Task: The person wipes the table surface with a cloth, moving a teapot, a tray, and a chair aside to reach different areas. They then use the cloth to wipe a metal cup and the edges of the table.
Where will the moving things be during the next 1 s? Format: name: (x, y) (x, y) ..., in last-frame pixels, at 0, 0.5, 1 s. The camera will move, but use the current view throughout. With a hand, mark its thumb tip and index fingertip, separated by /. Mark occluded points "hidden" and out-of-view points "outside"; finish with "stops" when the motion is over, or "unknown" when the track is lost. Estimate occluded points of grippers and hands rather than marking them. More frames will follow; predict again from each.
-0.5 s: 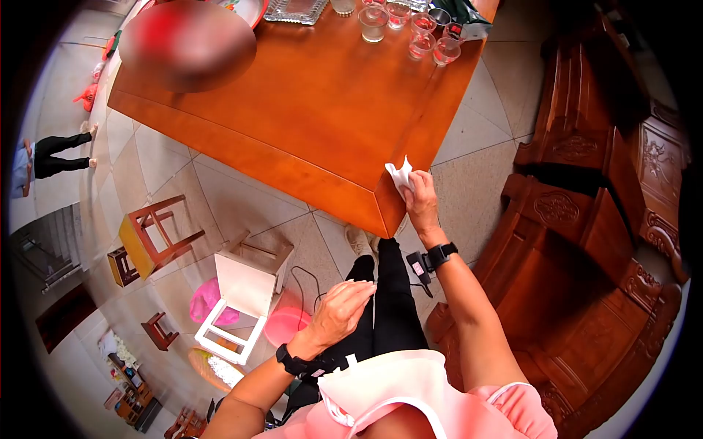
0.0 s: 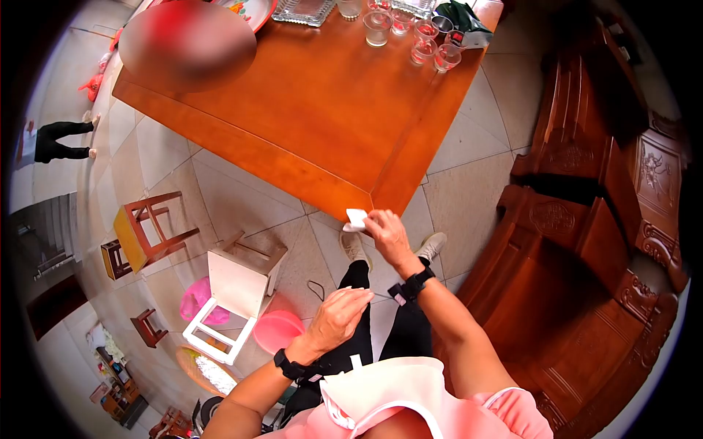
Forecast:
white cloth: (356, 219) (397, 141) (374, 160)
right hand: (371, 229)/(365, 220) (410, 151)/(403, 138) (394, 165)/(380, 154)

